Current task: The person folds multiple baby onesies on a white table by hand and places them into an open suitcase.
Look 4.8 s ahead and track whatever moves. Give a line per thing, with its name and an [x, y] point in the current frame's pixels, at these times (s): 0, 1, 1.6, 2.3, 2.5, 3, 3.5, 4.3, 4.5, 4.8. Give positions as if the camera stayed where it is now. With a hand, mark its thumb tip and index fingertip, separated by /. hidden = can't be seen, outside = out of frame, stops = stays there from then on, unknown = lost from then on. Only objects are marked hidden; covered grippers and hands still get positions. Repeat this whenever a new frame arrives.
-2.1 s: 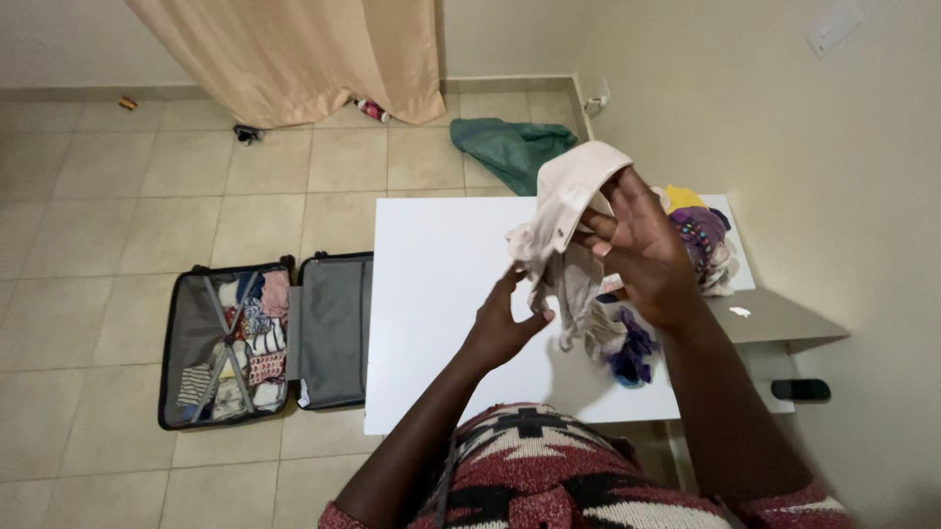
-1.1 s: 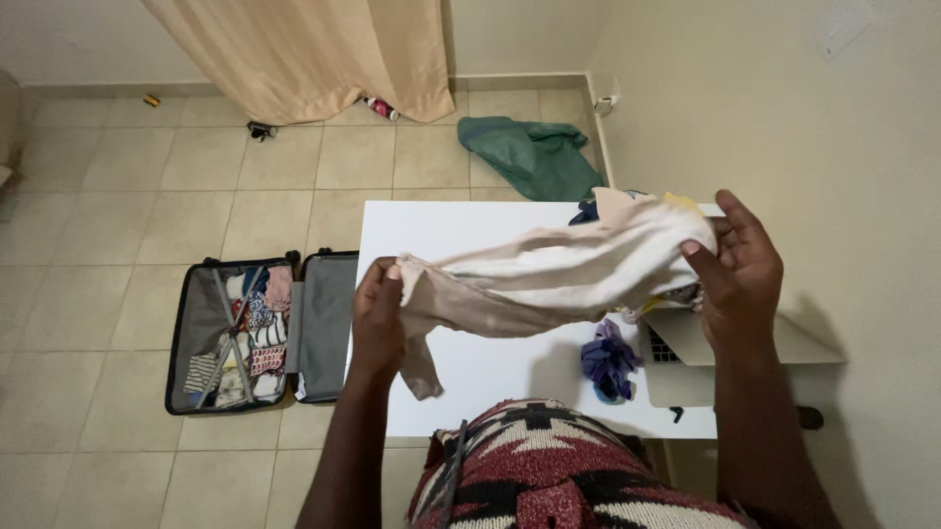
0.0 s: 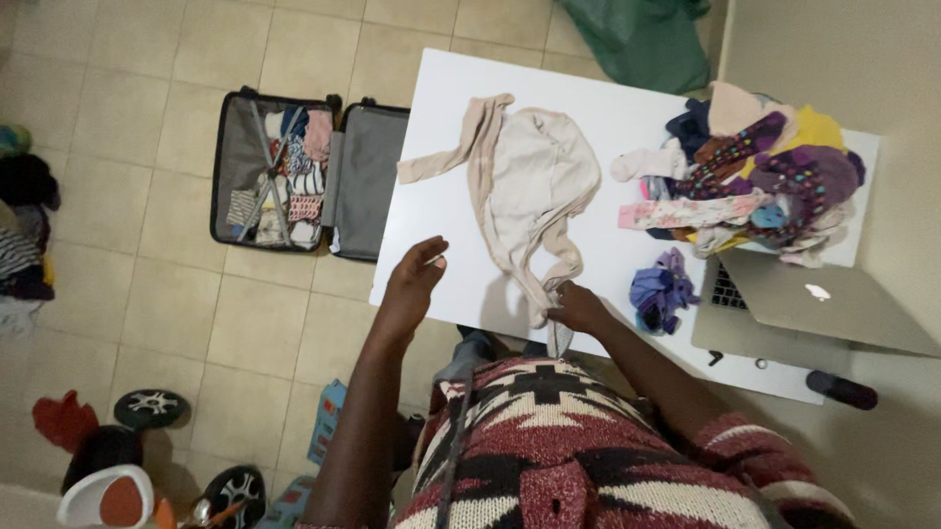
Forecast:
beige footed baby onesie: [526, 184] [527, 181] [516, 194] [532, 235] [538, 259] [546, 238] [589, 192] [544, 261] [542, 265] [551, 278]
left hand: [443, 262]/[440, 242] [525, 289]/[517, 298] [513, 302]/[512, 310] [448, 323]/[458, 327] [418, 332]/[430, 340] [393, 328]/[402, 337] [532, 256]/[540, 234] [520, 221]/[532, 212] [519, 228]/[525, 218] [543, 247]/[547, 234]
right hand: [546, 312]/[560, 291] [527, 299]/[547, 281] [523, 290]/[528, 284] [583, 218]/[588, 219] [607, 206]/[609, 210] [685, 152]/[682, 157] [655, 173]/[656, 165] [564, 250]/[563, 214] [566, 249]/[564, 217] [557, 245]/[561, 238]

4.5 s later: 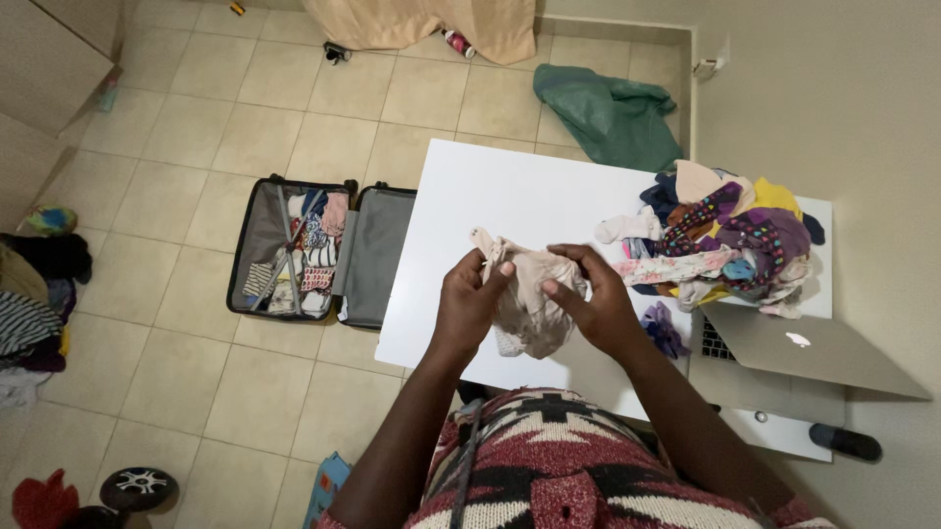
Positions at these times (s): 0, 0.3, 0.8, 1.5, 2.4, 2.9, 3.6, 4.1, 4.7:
beige footed baby onesie: [529, 298] [538, 309] [536, 307] [531, 302] [542, 301] [546, 302] [549, 299] [545, 315] [511, 304]
left hand: [509, 265]/[515, 259] [529, 282]/[534, 273] [521, 278]/[521, 261] [511, 273]/[512, 269] [526, 296]/[528, 282] [531, 301]/[532, 290] [537, 320]/[541, 308] [533, 305]/[529, 301] [483, 274]/[497, 273]
right hand: [548, 282]/[548, 259] [541, 279]/[545, 274] [548, 286]/[546, 301] [543, 299]/[535, 306] [545, 296]/[537, 298] [545, 298]/[544, 308] [549, 303]/[545, 313] [542, 303]/[538, 313] [540, 320]/[520, 301]

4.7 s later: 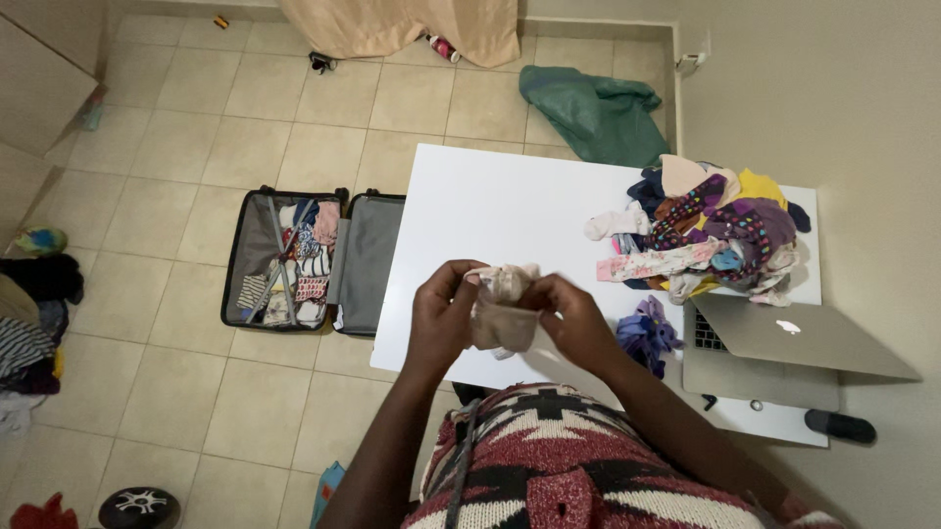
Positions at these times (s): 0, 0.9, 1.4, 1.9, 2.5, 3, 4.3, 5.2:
beige footed baby onesie: [504, 307] [472, 294] [528, 223] [531, 194] [566, 284] [574, 227] [556, 245] [558, 249]
left hand: [474, 277]/[488, 276] [441, 245]/[456, 242] [458, 256]/[448, 189] [415, 168]/[424, 153] [453, 294]/[459, 256] [489, 162]/[503, 137] [519, 360]/[521, 358] [529, 346]/[526, 357]
right hand: [534, 322]/[514, 304] [492, 293]/[489, 253] [610, 159]/[608, 151] [681, 141]/[693, 141] [720, 229]/[718, 238] [677, 163]/[681, 140] [544, 388]/[550, 382] [546, 367]/[546, 373]

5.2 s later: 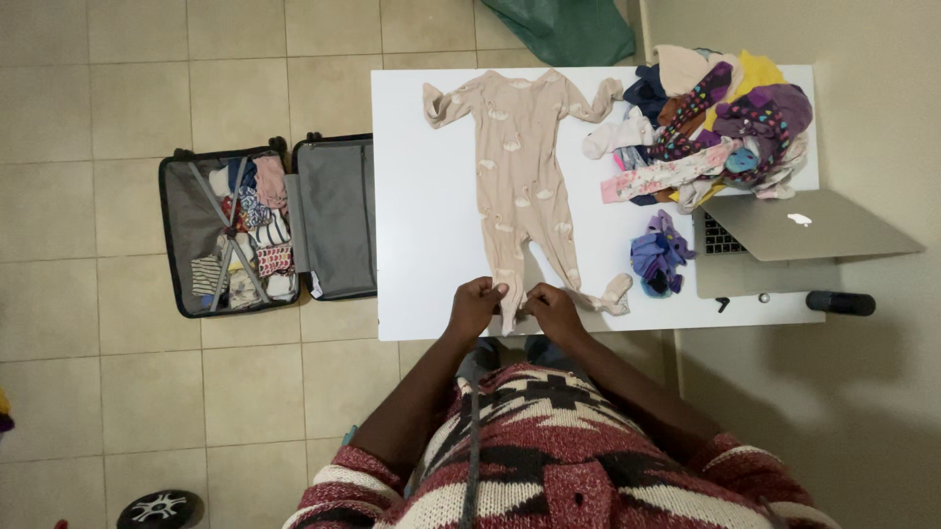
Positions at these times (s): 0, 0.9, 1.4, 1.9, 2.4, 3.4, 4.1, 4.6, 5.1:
beige footed baby onesie: [522, 173] [519, 182] [519, 182] [519, 171] [524, 175] [526, 171] [525, 178] [527, 185] [529, 204]
left hand: [506, 286]/[504, 297] [500, 299]/[488, 292] [480, 307]/[503, 286] [485, 276]/[487, 252] [482, 283]/[482, 259] [477, 280]/[497, 243] [478, 301]/[488, 259] [480, 305]/[488, 263] [499, 325]/[495, 290]
right hand: [526, 301]/[526, 306] [515, 354]/[516, 345] [531, 327]/[539, 315] [533, 203]/[533, 195] [532, 172]/[535, 160] [522, 203]/[527, 203] [607, 268]/[602, 255] [628, 330]/[631, 321] [640, 357]/[644, 335]

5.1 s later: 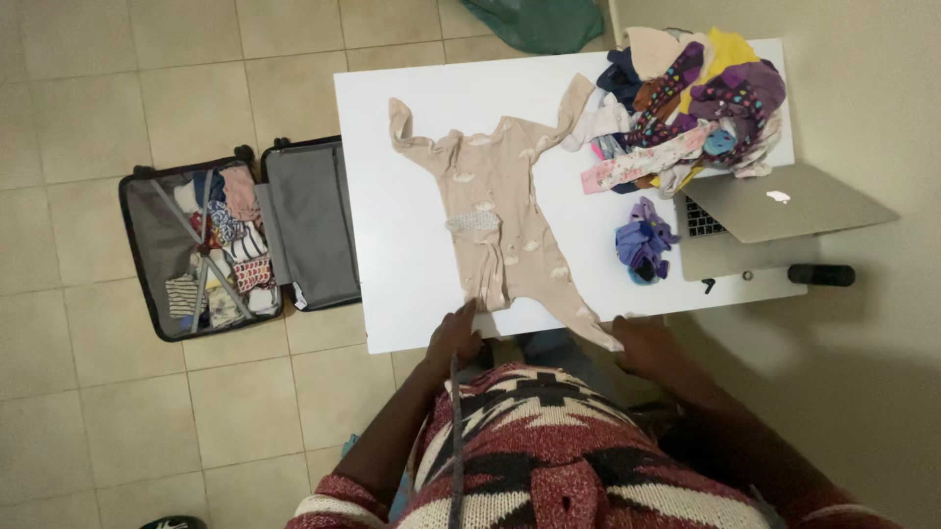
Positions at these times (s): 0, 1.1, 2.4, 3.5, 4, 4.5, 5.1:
left hand: [477, 337]/[470, 300] [485, 309]/[491, 280] [511, 221]/[512, 211] [453, 199]/[456, 166] [482, 186]/[493, 168] [486, 182]/[495, 157] [458, 196]/[453, 174]
right hand: [620, 356]/[623, 334] [553, 272]/[553, 271] [557, 302]/[567, 300] [577, 127]/[581, 110] [592, 105]/[604, 102] [501, 129]/[506, 118] [505, 141]/[515, 133]

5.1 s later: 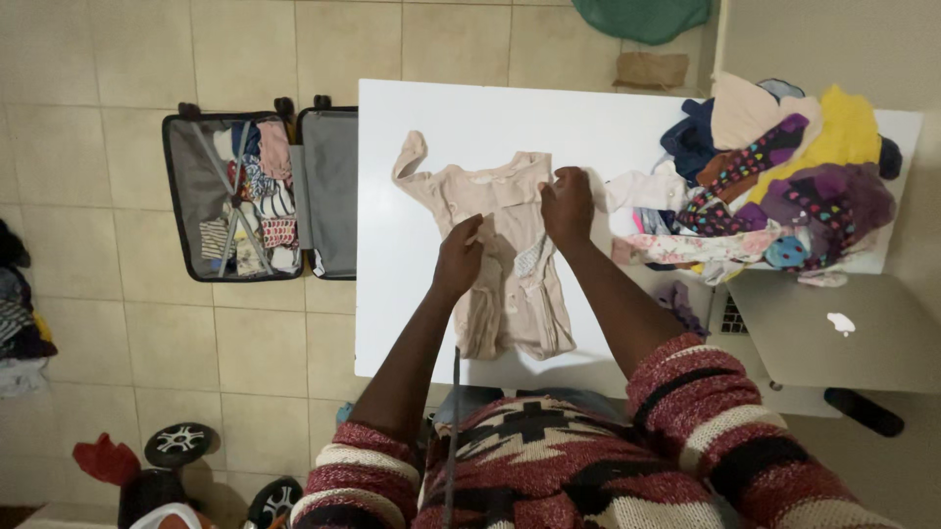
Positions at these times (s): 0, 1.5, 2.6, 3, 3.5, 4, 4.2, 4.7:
beige footed baby onesie: [503, 253] [481, 259] [485, 259] [485, 261] [490, 268] [517, 323] [519, 328] [512, 318]
left hand: [478, 242]/[477, 215] [355, 203]/[338, 211] [435, 212]/[433, 164] [426, 209]/[423, 170] [452, 206]/[443, 193] [480, 361]/[485, 357] [469, 372]/[479, 356] [503, 336]/[502, 296]
right hand: [544, 186]/[558, 177] [519, 238]/[503, 207] [510, 245]/[498, 208] [511, 220]/[503, 201] [517, 206]/[525, 192] [568, 362]/[562, 349] [550, 381]/[554, 355] [514, 329]/[518, 290]

